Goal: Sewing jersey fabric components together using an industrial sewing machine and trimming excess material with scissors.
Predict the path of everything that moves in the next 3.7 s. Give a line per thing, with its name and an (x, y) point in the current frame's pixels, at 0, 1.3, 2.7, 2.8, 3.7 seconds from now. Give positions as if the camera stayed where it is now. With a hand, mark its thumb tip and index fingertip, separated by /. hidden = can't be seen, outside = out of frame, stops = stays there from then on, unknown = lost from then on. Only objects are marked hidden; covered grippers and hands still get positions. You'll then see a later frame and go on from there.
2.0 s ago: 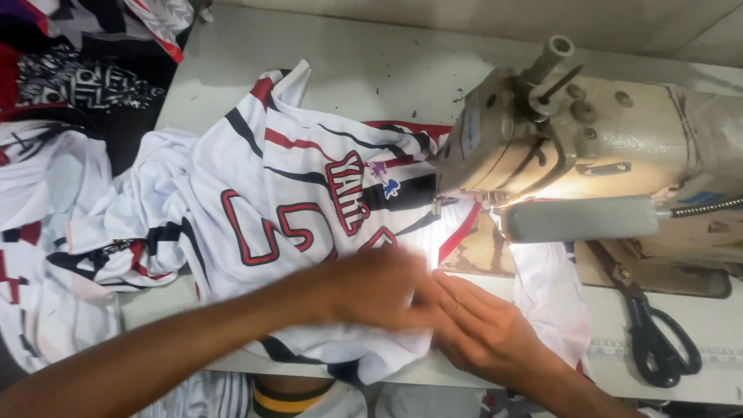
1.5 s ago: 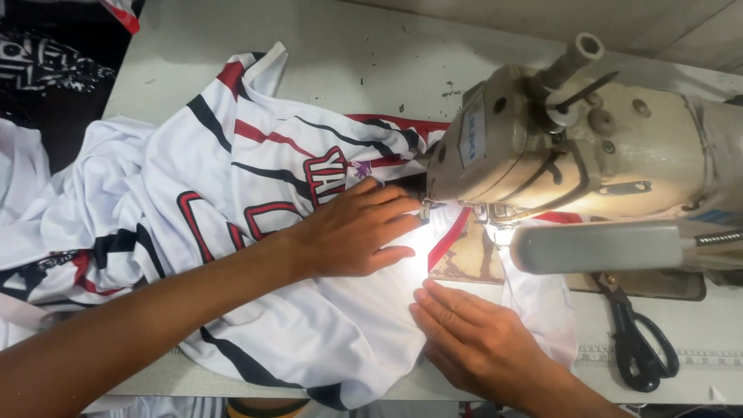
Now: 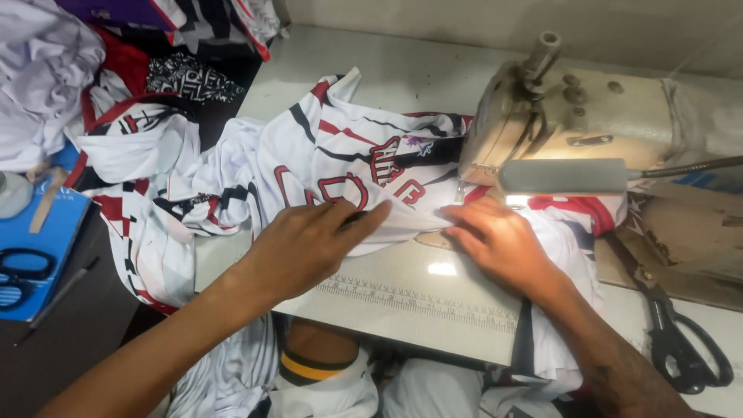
white jersey with red and black stripes: (348, 192) (344, 190) (346, 192) (346, 190) (370, 182)
left hand: (345, 228)/(386, 207) (385, 294)/(396, 286) (442, 231)/(442, 211) (442, 223)/(445, 200) (413, 252)/(414, 243)
right hand: (449, 227)/(445, 220) (448, 240)/(437, 230) (446, 291)/(436, 274) (448, 278)/(438, 262) (445, 232)/(447, 231)

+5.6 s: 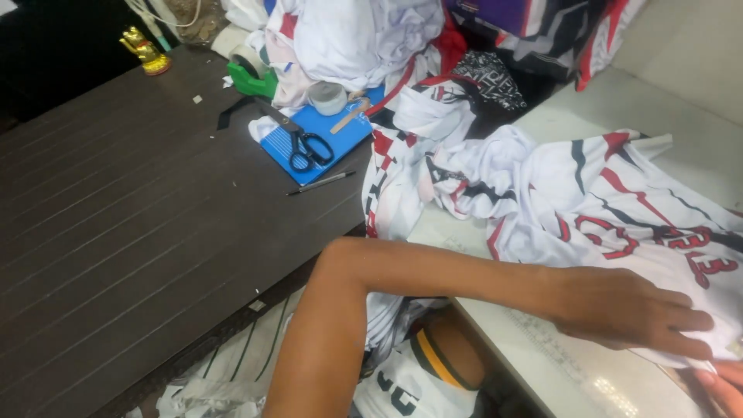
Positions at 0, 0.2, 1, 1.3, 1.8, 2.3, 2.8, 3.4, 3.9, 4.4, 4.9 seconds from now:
white jersey with red and black stripes: (615, 221) (620, 224) (650, 248) (640, 239) (619, 243) (610, 227) (635, 226) (654, 225) (633, 224) (624, 221) (621, 222)
left hand: (652, 317)/(691, 347) (665, 337)/(692, 362) (672, 401)/(664, 408) outside/(719, 417) (700, 383)/(713, 349) (729, 341)/outside (706, 362)/(713, 362) (724, 385)/(702, 370) (702, 376)/(689, 344) (701, 359)/(709, 338) (701, 354)/(708, 338)

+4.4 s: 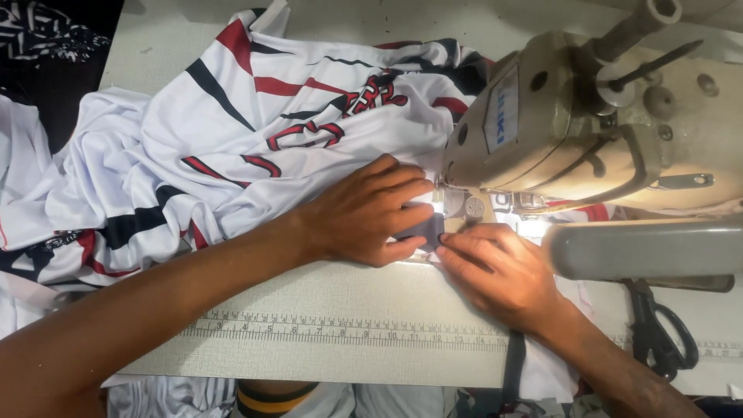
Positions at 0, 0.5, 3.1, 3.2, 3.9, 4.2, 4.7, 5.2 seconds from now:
white jersey with red and black stripes: (290, 151) (289, 153) (242, 121) (241, 121) (325, 276) (303, 267) (320, 294) (278, 284)
left hand: (423, 238)/(418, 217) (422, 233)/(417, 216) (392, 125)/(372, 139) (376, 133)/(375, 120) (369, 265)/(352, 205) (344, 247)/(283, 178) (275, 239)/(224, 200) (368, 283)/(376, 263)

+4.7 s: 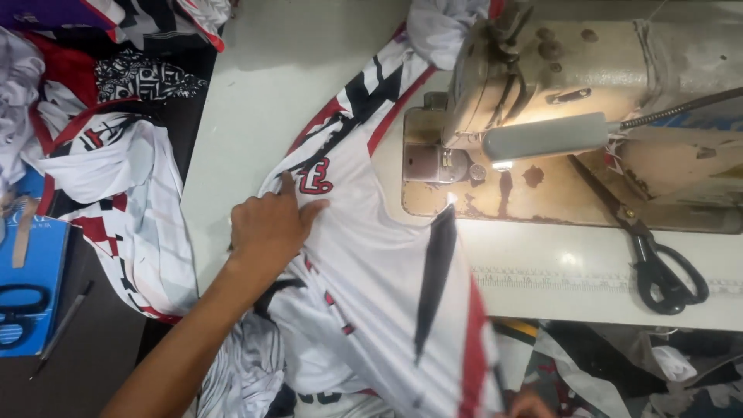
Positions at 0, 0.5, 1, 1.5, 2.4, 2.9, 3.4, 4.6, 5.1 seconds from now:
white jersey with red and black stripes: (354, 244) (321, 224) (331, 201) (339, 191) (366, 187) (334, 197) (291, 312) (299, 293) (255, 309)
left hand: (318, 198)/(282, 175) (388, 225)/(393, 210) (430, 208)/(437, 190) (425, 183)/(433, 168) (459, 42)/(498, 10) (144, 30)/(173, 15) outside (163, 407)/(187, 382) outside/(70, 300)
right hand: (489, 378)/(489, 357) (451, 252)/(438, 232) (472, 181)/(455, 179) (468, 181)/(459, 181) (485, 179)/(482, 180) (501, 192)/(496, 187) outside/(353, 397) (361, 367)/(361, 334) outside

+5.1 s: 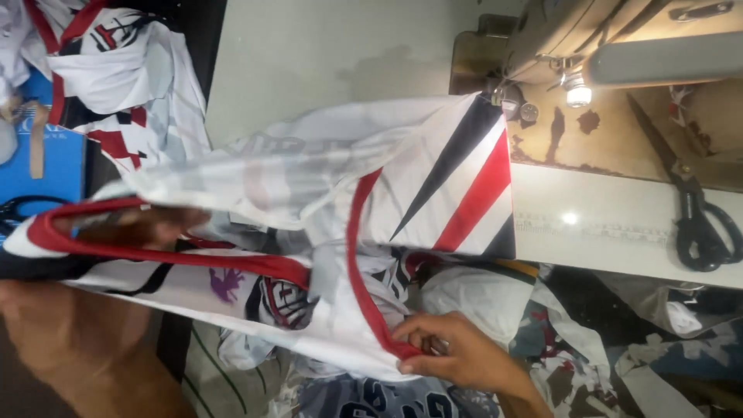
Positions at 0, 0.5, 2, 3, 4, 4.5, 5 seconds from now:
white jersey with red and black stripes: (308, 226) (309, 170) (386, 186) (360, 180) (361, 117) (353, 111) (356, 105)
left hand: (31, 288)/(135, 194) outside outside (485, 116)/(479, 119) (489, 113)/(485, 121) (485, 113)/(487, 122) (486, 108)/(488, 119)
right hand: (400, 371)/(391, 345) (524, 299)/(522, 277) (483, 316)/(465, 291) (476, 323)/(472, 326) (528, 141)/(508, 128) (525, 150)/(499, 133) (535, 141)/(532, 125)

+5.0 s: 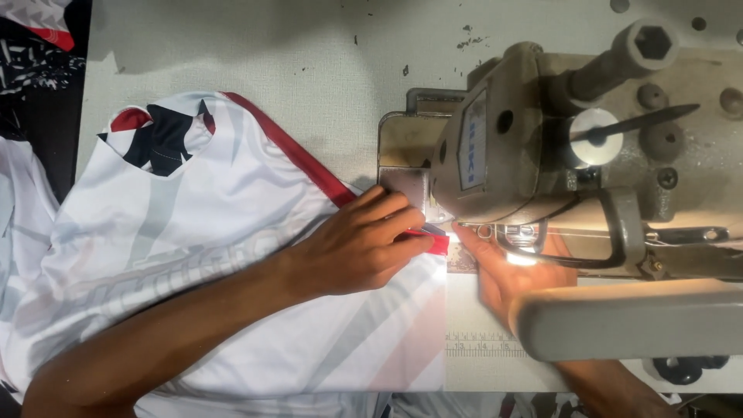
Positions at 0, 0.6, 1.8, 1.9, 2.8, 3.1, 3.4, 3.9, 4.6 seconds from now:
white jersey with red and black stripes: (238, 250) (238, 250) (239, 244) (242, 242) (242, 242) (236, 243) (235, 243) (235, 241) (237, 213)
left hand: (414, 227)/(417, 242) (406, 219)/(416, 229) (412, 240)/(416, 254) (411, 231)/(410, 249) (419, 231)/(420, 243) (430, 232)/(400, 241) (417, 226)/(397, 247) (412, 217)/(417, 232) (415, 188)/(422, 198)
right hand: (482, 250)/(476, 231) (469, 256)/(463, 237) (510, 247)/(453, 239) (539, 209)/(475, 228) (481, 277)/(441, 255) (479, 273)/(438, 255) (470, 273)/(439, 255) (472, 268)/(438, 250) (467, 266)/(441, 225)

